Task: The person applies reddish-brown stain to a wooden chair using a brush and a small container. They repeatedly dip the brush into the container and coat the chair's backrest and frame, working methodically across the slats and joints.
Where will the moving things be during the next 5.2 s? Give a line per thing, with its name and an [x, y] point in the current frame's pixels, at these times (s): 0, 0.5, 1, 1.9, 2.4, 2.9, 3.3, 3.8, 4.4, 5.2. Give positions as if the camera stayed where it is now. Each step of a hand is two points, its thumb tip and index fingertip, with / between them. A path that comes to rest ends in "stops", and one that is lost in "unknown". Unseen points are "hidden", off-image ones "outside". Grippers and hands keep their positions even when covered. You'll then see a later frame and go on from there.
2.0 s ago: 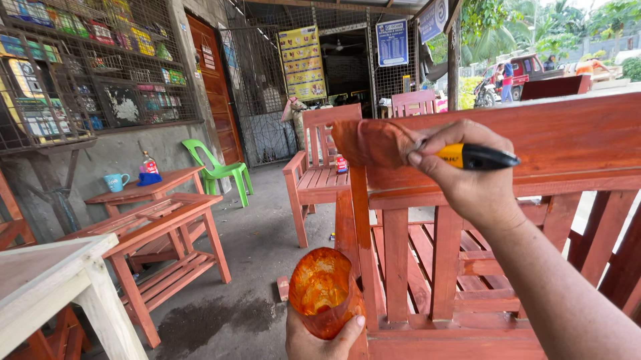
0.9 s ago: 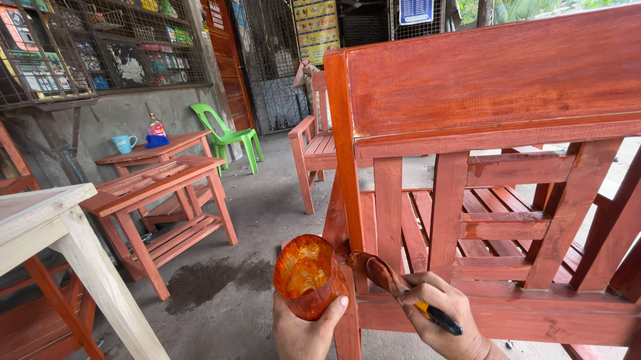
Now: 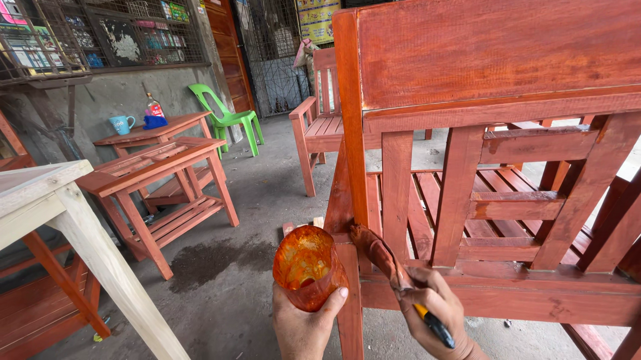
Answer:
orange-stained plastic cup: [309, 267] [311, 275] [300, 277] [311, 284] [303, 283] [304, 282] [309, 273] [306, 258] [307, 258] [309, 272]
cloth-wrapped brush with yellow and black handle: [404, 286] [393, 328] [393, 290] [392, 295] [400, 265] [405, 295] [388, 252] [383, 199] [395, 194] [390, 272]
left hand: [341, 288]/[296, 263] [343, 295]/[297, 273] [332, 296]/[285, 272] [343, 308]/[299, 279] [334, 307]/[288, 278] [336, 306]/[295, 278] [338, 305]/[295, 262] [338, 290]/[292, 244] [338, 287]/[292, 245] [341, 299]/[291, 265]
right hand: [398, 292]/[408, 294] [389, 342]/[394, 337] [391, 293]/[391, 288] [392, 306]/[390, 301] [397, 273]/[400, 274] [399, 304]/[408, 305] [380, 257]/[387, 258] [370, 206]/[380, 204] [384, 198]/[394, 200] [385, 272]/[388, 271]

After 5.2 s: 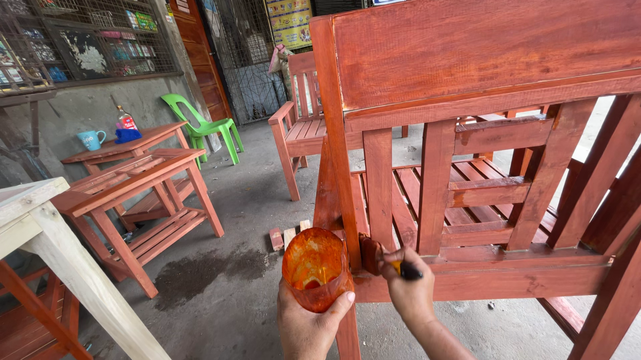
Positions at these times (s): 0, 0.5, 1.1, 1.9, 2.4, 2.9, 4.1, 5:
orange-stained plastic cup: [317, 269] [311, 271] [309, 274] [299, 281] [270, 292] [257, 297] [259, 304] [276, 296]
cloth-wrapped brush with yellow and black handle: [389, 262] [383, 199] [387, 194] [376, 254] [359, 250] [341, 260] [337, 268] [322, 196]
left hand: [349, 289]/[299, 264] [345, 293]/[297, 260] [344, 295]/[294, 269] [332, 305]/[284, 279] [299, 316]/[258, 287] [283, 323]/[247, 289] [283, 334]/[247, 297] [305, 326]/[265, 289]
right hand: [384, 263]/[386, 261] [374, 201]/[384, 201] [378, 202]/[388, 203] [371, 256]/[373, 253] [353, 253]/[355, 251] [335, 261]/[339, 257] [331, 266]/[333, 264] [323, 201]/[319, 196]

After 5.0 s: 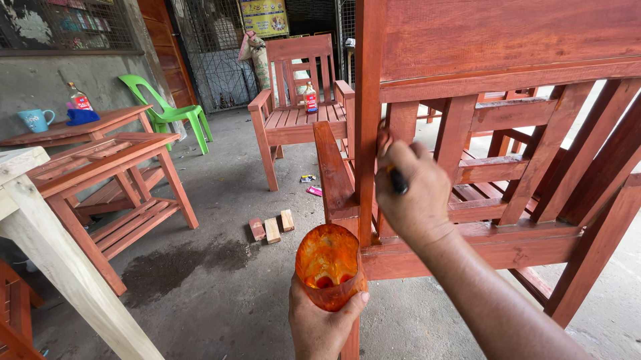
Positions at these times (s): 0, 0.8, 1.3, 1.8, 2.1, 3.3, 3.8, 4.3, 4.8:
orange-stained plastic cup: [330, 266] [361, 257] [379, 252] [397, 252] [397, 247] [396, 245] [393, 236] [381, 224] [378, 206]
cloth-wrapped brush with yellow and black handle: [391, 163] [424, 152] [492, 194] [454, 232] [479, 160] [457, 244] [474, 156] [440, 228] [427, 241]
left hand: [365, 291]/[314, 261] [395, 282]/[341, 249] [417, 276]/[359, 243] [435, 278]/[377, 246] [435, 268]/[376, 241] [431, 266]/[380, 242] [429, 259]/[375, 227] [417, 245]/[358, 222] [413, 233]/[349, 204]
right hand: [389, 168]/[389, 163] [418, 151]/[430, 153] [479, 191]/[490, 195] [446, 235]/[452, 234] [467, 160]/[475, 160] [451, 251]/[455, 246] [478, 180]/[474, 173] [446, 250]/[440, 245] [428, 252]/[427, 245]

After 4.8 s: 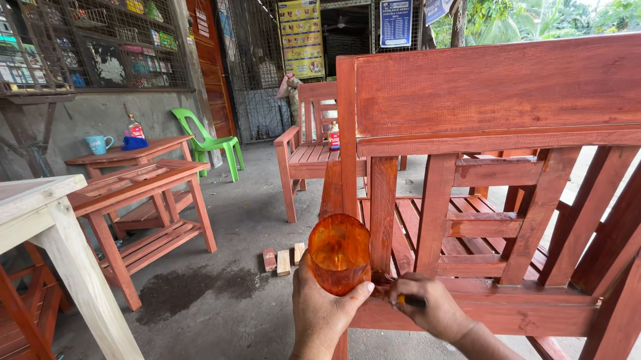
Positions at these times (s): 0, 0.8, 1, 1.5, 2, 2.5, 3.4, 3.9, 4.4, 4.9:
orange-stained plastic cup: [339, 254] [334, 251] [327, 248] [334, 245] [338, 233] [334, 218] [320, 213] [328, 199] [327, 208] [319, 218]
cloth-wrapped brush with yellow and black handle: [397, 295] [435, 207] [430, 216] [402, 261] [417, 205] [418, 237] [412, 213] [416, 207] [388, 287] [405, 289]
left hand: [368, 286]/[314, 249] [364, 285]/[313, 238] [358, 278]/[307, 236] [366, 272]/[314, 235] [369, 266]/[310, 225] [362, 252]/[318, 215] [349, 247]/[309, 211] [357, 231]/[312, 195] [352, 238]/[320, 208] [347, 254]/[310, 215]
right hand: [397, 306]/[395, 299] [433, 223]/[422, 215] [429, 236]/[419, 229] [407, 286]/[399, 280] [407, 213]/[409, 214] [407, 248]/[408, 245] [407, 224]/[406, 219] [408, 220]/[409, 215] [394, 295]/[385, 289] [413, 299]/[404, 296]

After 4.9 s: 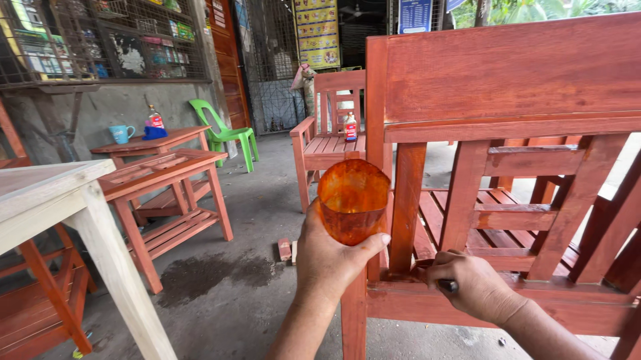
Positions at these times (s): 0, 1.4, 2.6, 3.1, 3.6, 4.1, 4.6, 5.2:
orange-stained plastic cup: [354, 201] [376, 208] [379, 207] [371, 210] [356, 201] [352, 191] [361, 192] [383, 197]
cloth-wrapped brush with yellow and black handle: [435, 277] [433, 292] [418, 262] [438, 275] [433, 228] [437, 201] [445, 165] outside
left hand: [384, 237]/[343, 198] [408, 241]/[362, 204] [412, 243]/[368, 202] [404, 245]/[358, 206] [388, 235]/[341, 196] [386, 228]/[337, 189] [399, 224]/[344, 187] [421, 229]/[365, 190]
right hand: [443, 287]/[434, 284] [436, 312]/[430, 309] [425, 273]/[418, 270] [446, 282]/[438, 280] [434, 236]/[429, 229] [442, 223]/[432, 215] [431, 175]/[448, 170] outside

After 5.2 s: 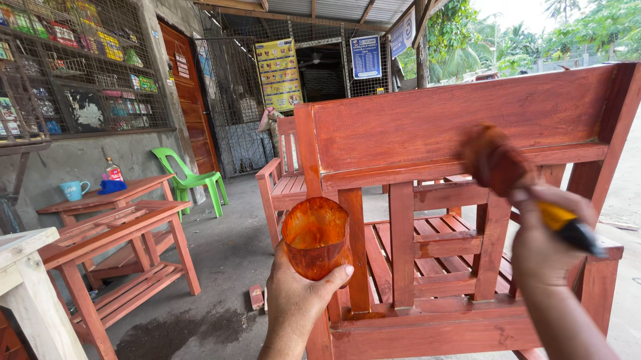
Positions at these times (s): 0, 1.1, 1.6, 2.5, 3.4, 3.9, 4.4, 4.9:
orange-stained plastic cup: [317, 238] [287, 241] [345, 228] [423, 213] [385, 223] [305, 236] [286, 240] [284, 239]
cloth-wrapped brush with yellow and black handle: [527, 192] [361, 220] [462, 204] outside [626, 186] [443, 216] [373, 234] [361, 238]
left hand: [349, 264]/[303, 233] [319, 268]/[278, 237] [378, 259]/[332, 222] [461, 248]/[409, 210] [421, 257]/[376, 221] [339, 264]/[294, 236] [318, 265]/[273, 240] [315, 261]/[272, 239]
right hand: [516, 193]/[534, 196] [353, 230]/[363, 226] [452, 207]/[463, 205] [638, 188]/outside [603, 177]/[616, 190] [430, 216]/[443, 214] [366, 244]/[375, 243] [351, 246]/[353, 244]

